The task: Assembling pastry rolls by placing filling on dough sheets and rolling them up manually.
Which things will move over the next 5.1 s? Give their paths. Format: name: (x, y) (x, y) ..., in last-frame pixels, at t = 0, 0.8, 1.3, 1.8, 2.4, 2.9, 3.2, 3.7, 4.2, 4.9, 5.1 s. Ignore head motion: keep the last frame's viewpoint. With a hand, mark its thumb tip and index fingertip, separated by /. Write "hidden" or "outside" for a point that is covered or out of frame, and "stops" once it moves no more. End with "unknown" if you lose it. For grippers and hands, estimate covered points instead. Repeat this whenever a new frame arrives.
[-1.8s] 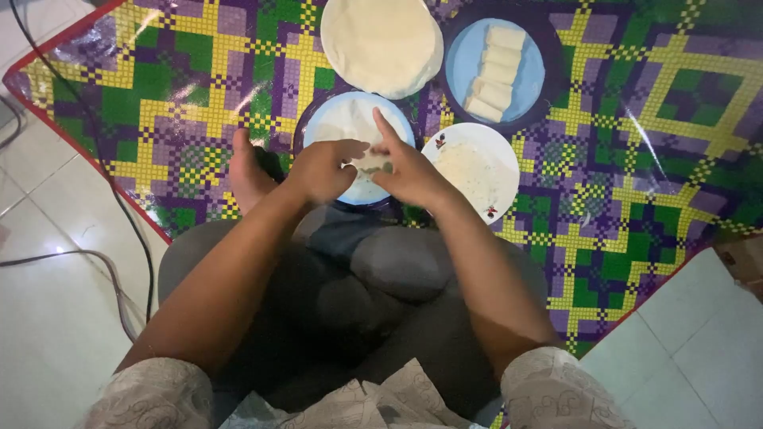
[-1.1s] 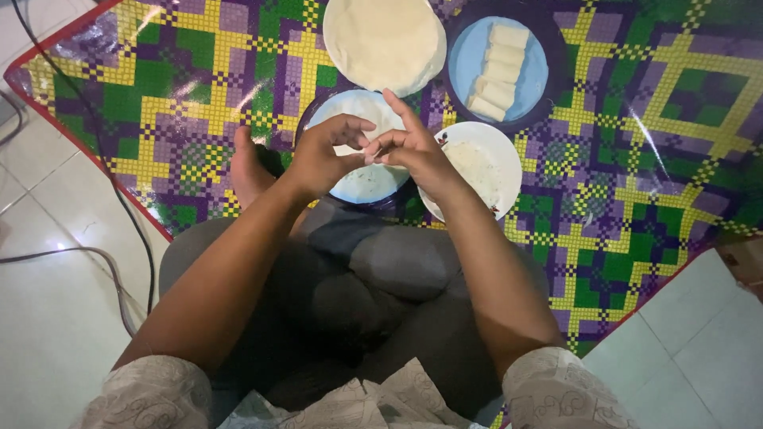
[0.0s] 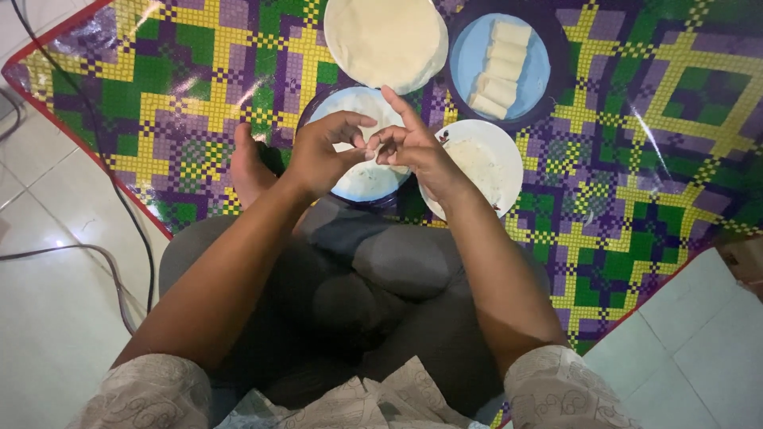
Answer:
left hand: (369, 157)/(370, 125) (369, 143)/(378, 122) (369, 139)/(379, 123) (367, 140)/(385, 115) (364, 133)/(383, 122) (364, 132)/(380, 118) (371, 133)/(379, 114) (372, 135)/(371, 120) (359, 140)/(359, 129) (385, 167)/(392, 127) (421, 167)/(428, 151)
right hand: (389, 157)/(385, 90) (395, 156)/(387, 89) (395, 157)/(386, 90) (392, 159)/(382, 92) (394, 158)/(384, 92) (399, 156)/(386, 91) (402, 155)/(389, 89) (404, 151)/(392, 87) (399, 145)/(398, 91) (513, 148)/(506, 109) (578, 156)/(565, 152)

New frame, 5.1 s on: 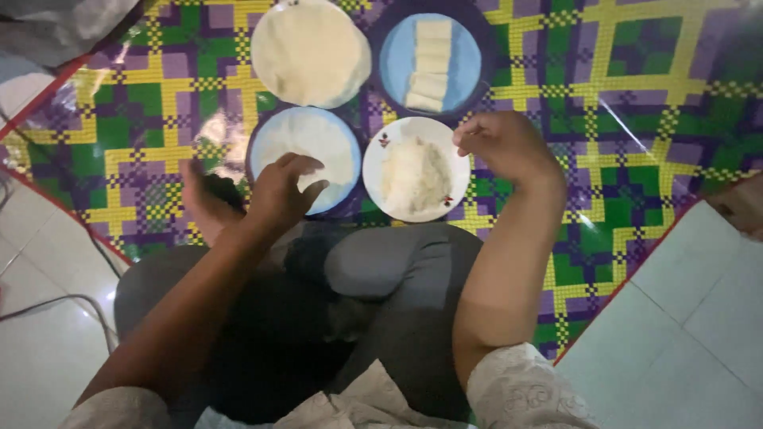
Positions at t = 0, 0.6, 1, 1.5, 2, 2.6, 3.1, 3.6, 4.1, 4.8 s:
pinch of white shredded filling: hidden hidden (431, 156) (436, 148) (394, 153) (318, 174) (301, 180) (298, 179) stops
left hand: (322, 182)/(321, 166) (433, 167)/(435, 154) (431, 163)/(430, 159) (440, 147)/(439, 144) (394, 159)/(396, 142) (300, 180)/(304, 169) (290, 192)/(298, 171) (282, 184)/(284, 174) (278, 179)/(284, 173) (285, 176)/(282, 172)
right hand: (461, 144)/(453, 141) (446, 160)/(445, 155) (445, 160)/(441, 158) (444, 155)/(438, 148) (407, 166)/(404, 159) (326, 177)/(322, 170) (314, 187)/(311, 172) (311, 182)/(311, 177) (316, 179)/(313, 174) (315, 180)/(311, 171)

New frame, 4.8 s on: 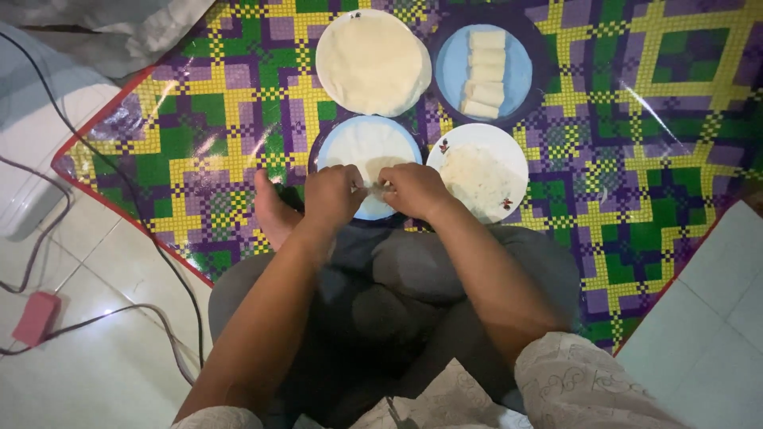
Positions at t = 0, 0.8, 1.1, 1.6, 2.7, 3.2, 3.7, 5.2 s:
pinch of white shredded filling: hidden hidden hidden hidden (514, 149) (513, 139) (410, 185) (362, 204)
left hand: (360, 191)/(357, 188) (359, 194)/(367, 184) (389, 187)/(389, 166) (491, 177)/(494, 164) (518, 147)/(518, 145) (523, 141)/(514, 131) (412, 187)/(408, 177) (349, 210)/(355, 202)
right hand: (388, 194)/(382, 186) (387, 196)/(383, 185) (440, 169)/(431, 155) (530, 166)/(522, 160) (520, 169)/(511, 156) (511, 157)/(517, 158) (420, 186)/(428, 193) (376, 206)/(377, 201)

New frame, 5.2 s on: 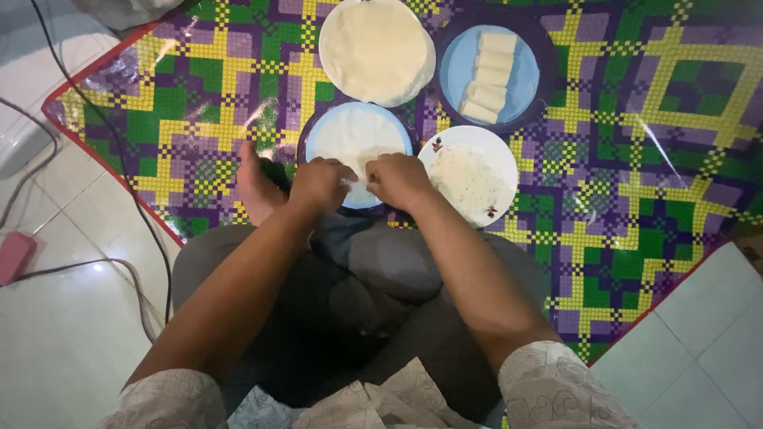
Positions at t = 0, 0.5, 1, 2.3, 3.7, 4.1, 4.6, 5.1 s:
pinch of white shredded filling: hidden hidden hidden hidden (505, 160) (510, 152) (404, 167) (381, 186)
left hand: (345, 188)/(352, 180) (341, 187)/(348, 180) (332, 182)/(345, 177) (481, 182)/(485, 164) (511, 160)/(512, 149) (516, 154)/(518, 133) (403, 169)/(396, 150) (378, 189)/(378, 175)
right hand: (373, 187)/(375, 182) (373, 193)/(373, 184) (378, 180)/(372, 176) (515, 165)/(507, 161) (517, 173)/(499, 147) (512, 173)/(507, 165) (418, 176)/(409, 171) (394, 187)/(389, 188)

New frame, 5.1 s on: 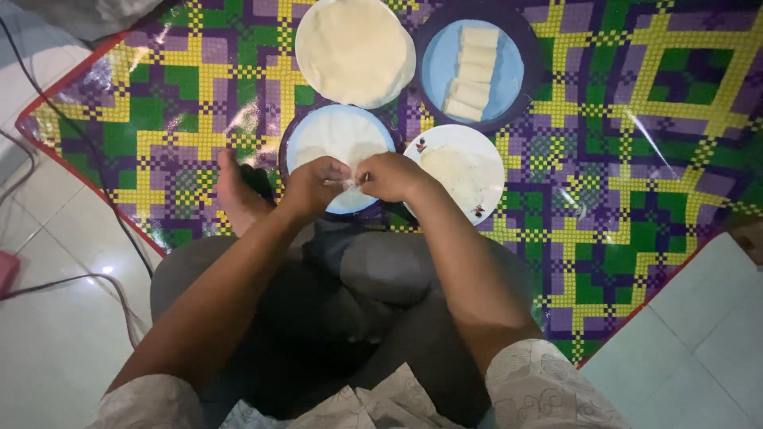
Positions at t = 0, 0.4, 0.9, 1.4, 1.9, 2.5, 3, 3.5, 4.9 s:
left hand: (349, 187)/(349, 173) (336, 188)/(343, 179) (338, 194)/(346, 180) (340, 194)/(347, 180) (334, 183)/(342, 172) (323, 191)/(335, 170) (313, 184)/(327, 169) (322, 175)/(330, 164) (331, 181)/(337, 179)
right hand: (364, 185)/(360, 186) (369, 185)/(361, 183) (367, 205)/(359, 199) (369, 197)/(363, 196) (362, 198)/(355, 192) (363, 196)/(352, 181) (367, 191)/(353, 179) (366, 194)/(355, 183) (392, 163)/(386, 150)

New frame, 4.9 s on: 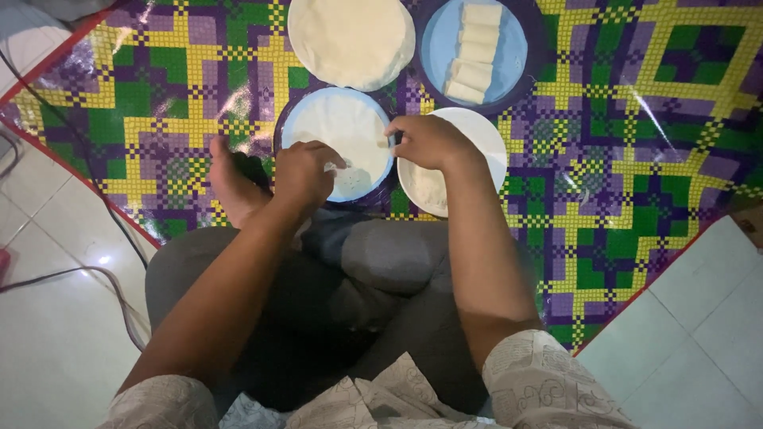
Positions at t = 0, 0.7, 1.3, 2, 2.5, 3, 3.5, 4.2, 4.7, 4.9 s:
thin round dough sheet: (339, 142) (339, 142) (339, 142) (339, 142) (339, 142) (339, 142) (360, 154) (351, 171) (358, 151) (349, 154)
pinch of white shredded filling: hidden hidden (473, 146) (505, 134) (360, 167) (346, 182) hidden hidden hidden hidden
left hand: (333, 170)/(339, 167) (429, 166)/(433, 155) (467, 150)/(462, 146) (508, 137)/(502, 128) (359, 174)/(356, 165) (329, 187)/(336, 178) (334, 221)/(345, 198) (325, 272)/(331, 249) (319, 230)/(327, 205) (322, 222)/(330, 192)
right hand: (397, 152)/(390, 137) (493, 145)/(489, 141) (480, 154)/(485, 143) (521, 137)/(516, 130) (368, 169)/(367, 167) (361, 186)/(363, 182) (378, 222)/(368, 195) (374, 253)/(376, 223) (379, 228)/(375, 207) (374, 209)/(368, 188)

